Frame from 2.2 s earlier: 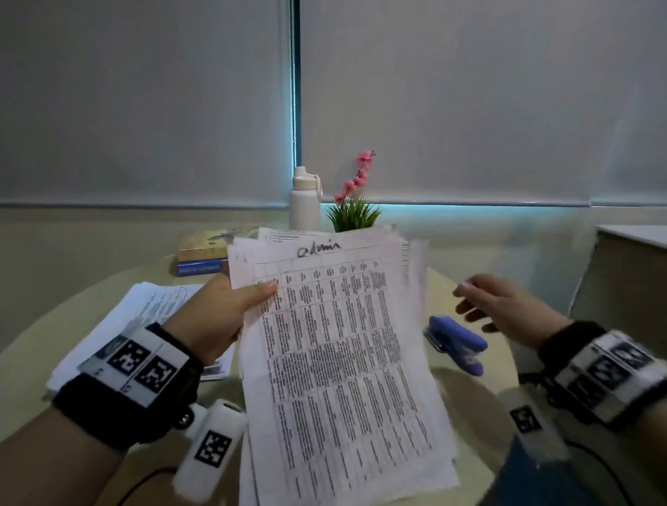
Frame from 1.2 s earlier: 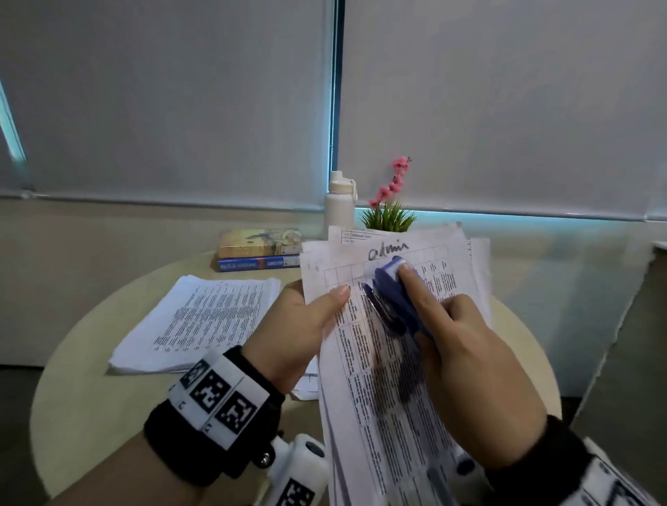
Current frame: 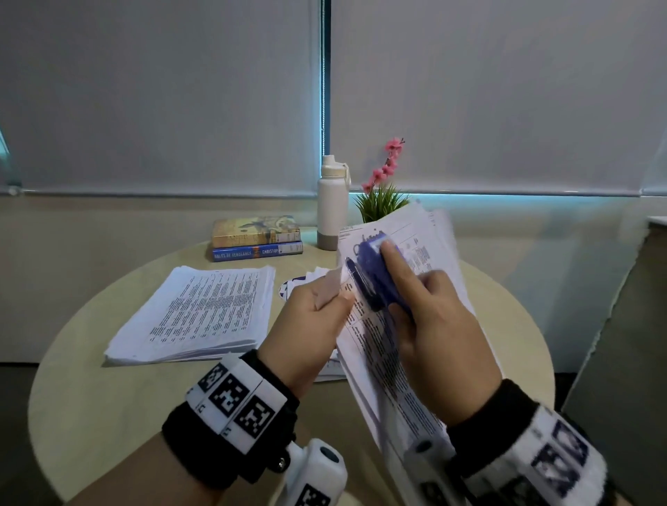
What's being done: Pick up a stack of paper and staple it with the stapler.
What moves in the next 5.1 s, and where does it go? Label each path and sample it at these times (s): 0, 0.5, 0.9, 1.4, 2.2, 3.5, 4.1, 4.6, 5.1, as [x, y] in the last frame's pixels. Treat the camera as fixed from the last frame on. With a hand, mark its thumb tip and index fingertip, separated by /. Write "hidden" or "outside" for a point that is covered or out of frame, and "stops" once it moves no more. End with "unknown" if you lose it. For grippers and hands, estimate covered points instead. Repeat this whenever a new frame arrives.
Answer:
blue stapler: [375, 274] [367, 274] [368, 269] [507, 325] [450, 330] [462, 311] [445, 295] [428, 294] [433, 294]
paper stack marked "admin": [401, 344] [396, 353] [394, 351] [354, 297] [352, 378] [370, 414] [363, 401] [355, 400] [354, 402]
left hand: [353, 289]/[381, 282] [348, 296]/[375, 291] [348, 293]/[374, 290] [273, 261]/[287, 246] [390, 299]/[402, 223] [397, 326]/[423, 283] [399, 313]/[427, 280] [390, 310]/[408, 284] [399, 317]/[412, 283]
right hand: [390, 305]/[374, 241] [383, 302]/[373, 238] [381, 299]/[377, 235] [505, 320]/[476, 319] [455, 353]/[437, 325] [463, 338]/[446, 285] [443, 317]/[436, 268] [432, 320]/[426, 271] [425, 316]/[429, 279]

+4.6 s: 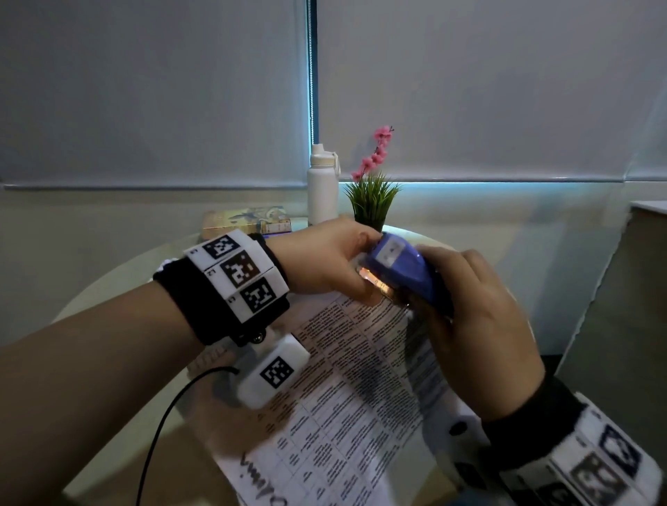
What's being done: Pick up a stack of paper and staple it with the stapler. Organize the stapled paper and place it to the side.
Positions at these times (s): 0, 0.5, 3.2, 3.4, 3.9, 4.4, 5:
blue stapler: [409, 273] [410, 274] hidden [489, 300] [500, 313] stops
paper stack marked "admin": [344, 381] [343, 383] hidden [295, 380] [304, 369] [358, 229] [340, 261]

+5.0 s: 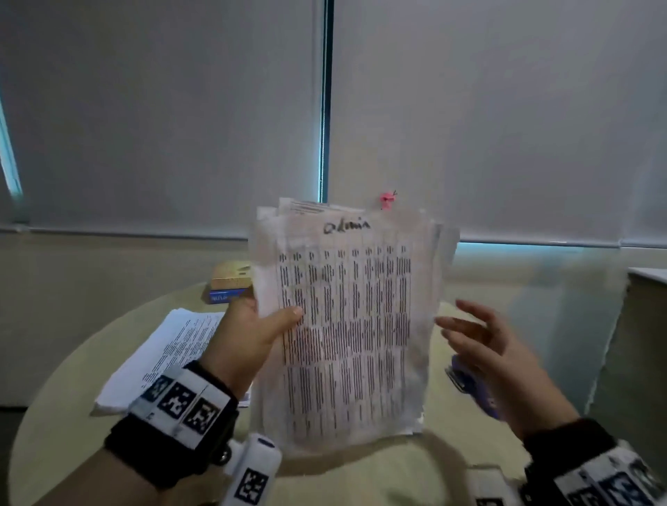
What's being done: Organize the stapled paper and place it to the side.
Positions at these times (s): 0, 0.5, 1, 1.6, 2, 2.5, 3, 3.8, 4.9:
blue stapler: [471, 384] [471, 384] [471, 384] [471, 384] [471, 384] [471, 384] [471, 384] [471, 384] [438, 216]
paper stack marked "admin": [346, 329] [375, 336] [389, 365] [392, 360] [393, 355] [395, 367] [393, 372] [322, 377] [395, 416]
left hand: [298, 309]/[305, 293] [317, 312]/[317, 277] [340, 298]/[306, 201] [339, 248]/[334, 234] [331, 272]/[344, 261] [334, 279]/[348, 275] [330, 275]/[348, 273] [274, 316]/[285, 309] [368, 328]/[372, 335]
right hand: [465, 352]/[454, 302] [443, 310]/[428, 289] [457, 301]/[477, 249] [473, 258]/[487, 237] [467, 282]/[458, 255] [456, 304]/[440, 287] [456, 305]/[440, 288] [475, 339]/[493, 354] [425, 175]/[426, 194]

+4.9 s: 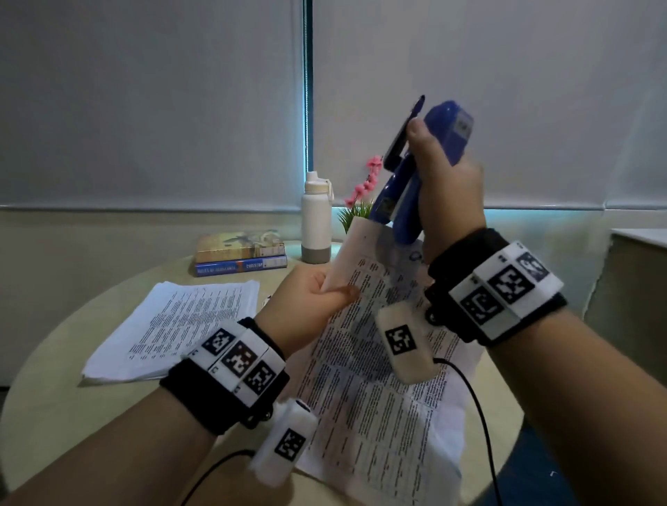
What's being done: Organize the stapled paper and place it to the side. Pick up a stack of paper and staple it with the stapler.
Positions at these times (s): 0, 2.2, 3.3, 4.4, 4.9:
blue stapler: [422, 167] hidden [470, 345] stops
paper stack marked "admin": [380, 370] hidden hidden [170, 323] [170, 323]

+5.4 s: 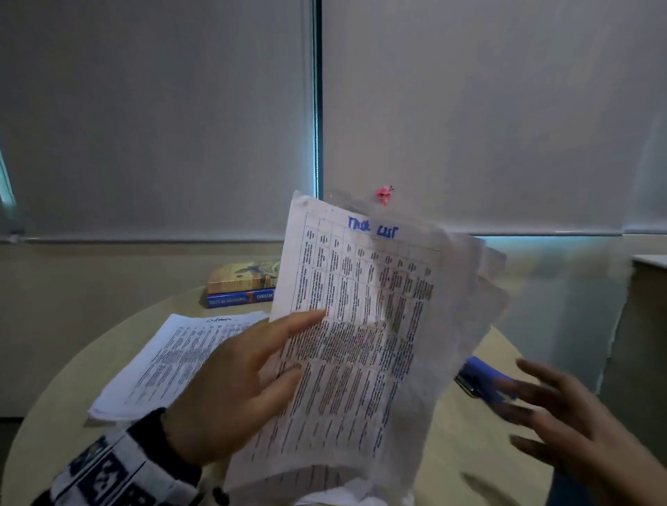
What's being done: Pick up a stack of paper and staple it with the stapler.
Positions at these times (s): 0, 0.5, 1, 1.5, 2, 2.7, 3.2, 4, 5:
blue stapler: [486, 384] [486, 384] [486, 384] [486, 388] [442, 341] [413, 355] [387, 353] [415, 358] [495, 365]
paper stack marked "Task List" in blue: hidden [383, 371] [350, 415] [320, 458] [394, 436] [411, 448] [404, 466] [410, 470] [369, 389]

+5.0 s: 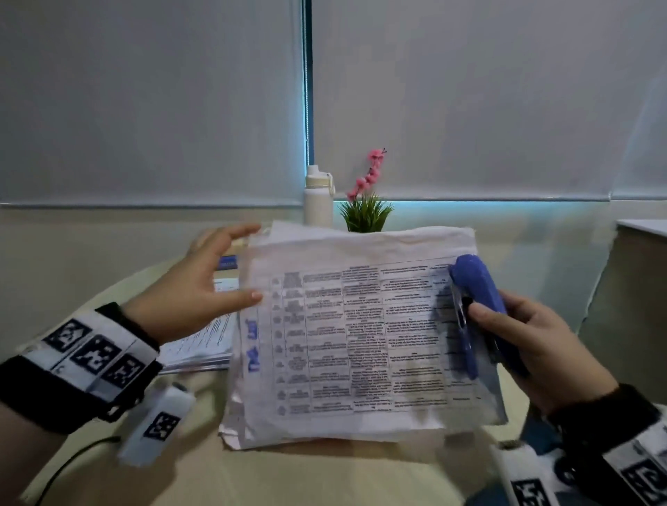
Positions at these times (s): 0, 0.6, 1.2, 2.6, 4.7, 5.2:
blue stapler: [482, 311] [454, 280] [442, 278] [399, 268] hidden hidden
paper stack marked "Task List" in blue: [360, 336] [346, 376] [350, 387] [341, 392] [267, 419] [266, 428]
left hand: [267, 298]/[267, 224] [370, 285]/[407, 254] [383, 301]/[416, 263] [381, 298]/[399, 268] [270, 359]/[288, 339] [276, 367]/[287, 338]
right hand: [478, 313]/[451, 297] [454, 302]/[442, 269] [443, 304]/[432, 270] [407, 288]/[410, 258] outside outside

